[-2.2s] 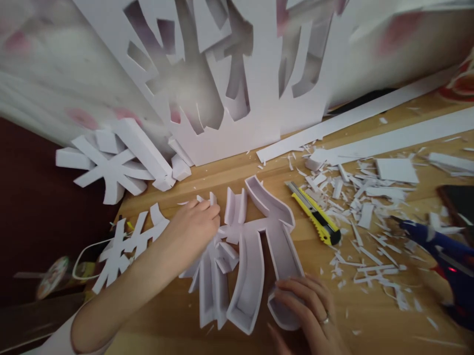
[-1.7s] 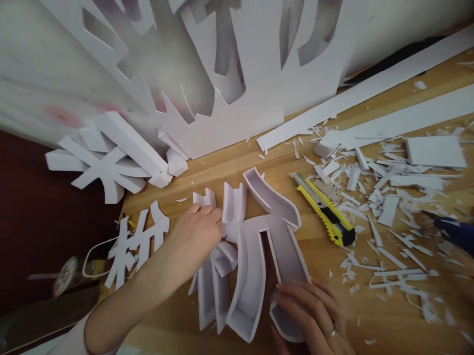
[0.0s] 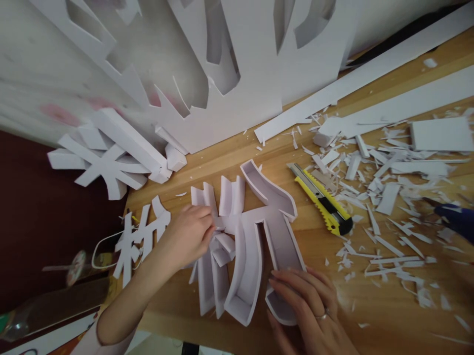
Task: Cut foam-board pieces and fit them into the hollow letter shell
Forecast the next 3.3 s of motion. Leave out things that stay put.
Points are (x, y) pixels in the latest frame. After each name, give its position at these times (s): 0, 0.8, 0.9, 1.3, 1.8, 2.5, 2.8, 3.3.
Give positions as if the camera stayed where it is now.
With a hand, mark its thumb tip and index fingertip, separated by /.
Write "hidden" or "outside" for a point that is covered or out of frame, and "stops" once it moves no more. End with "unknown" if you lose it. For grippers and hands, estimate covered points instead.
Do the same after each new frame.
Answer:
left hand: (213, 224)/(211, 233) (207, 240)/(213, 230) (208, 239)/(213, 231) (208, 243)/(213, 234) (205, 230)/(207, 235) (211, 235)/(219, 227) (213, 229)/(222, 225) (209, 232)/(217, 230)
right hand: (283, 307)/(270, 287) (283, 307)/(269, 284) (282, 308)/(269, 284) (278, 310)/(269, 289) (276, 311)/(268, 295) (278, 319)/(270, 301) (279, 321)/(271, 302) (280, 316)/(269, 301)

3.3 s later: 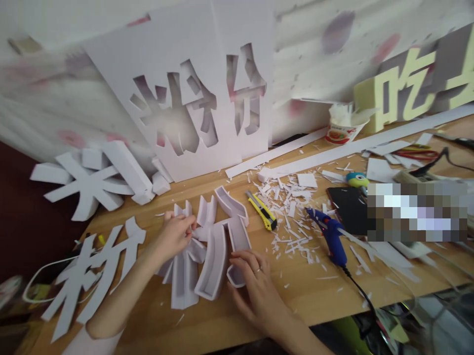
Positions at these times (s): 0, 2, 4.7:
left hand: (188, 233)/(194, 232) (179, 244)/(180, 229) (181, 254)/(191, 244)
right hand: (236, 283)/(229, 265) (185, 242)/(174, 237) (192, 228)/(189, 232)

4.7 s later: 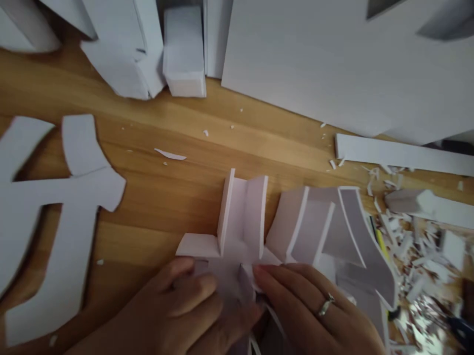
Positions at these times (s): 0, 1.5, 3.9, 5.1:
left hand: (227, 338)/(251, 310) outside (257, 310)/(267, 292) (254, 323)/(281, 287)
right hand: (288, 307)/(256, 281) outside outside outside

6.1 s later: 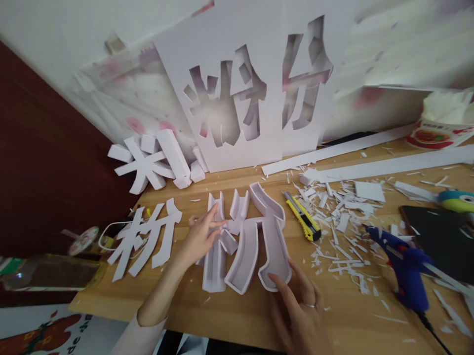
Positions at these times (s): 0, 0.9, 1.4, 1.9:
left hand: (218, 228)/(219, 204) (219, 225)/(223, 208) (208, 224)/(226, 225) (215, 225)/(225, 223)

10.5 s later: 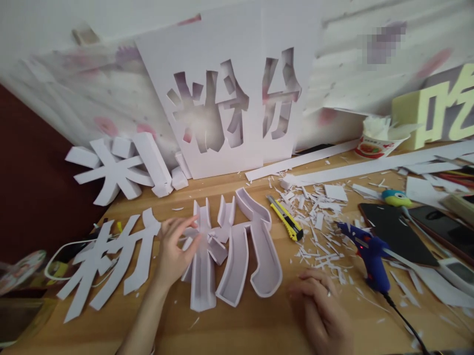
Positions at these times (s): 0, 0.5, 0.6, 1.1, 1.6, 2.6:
left hand: (200, 233)/(205, 220) (209, 226)/(202, 213) (215, 227)/(207, 212) (272, 280)/(273, 238) (300, 319)/(296, 257) (293, 305)/(302, 273)
right hand: (309, 290)/(295, 297) (307, 292)/(294, 298) (307, 292)/(294, 298) (309, 307)/(309, 271) (316, 285)/(307, 284) (346, 292)/(344, 301)

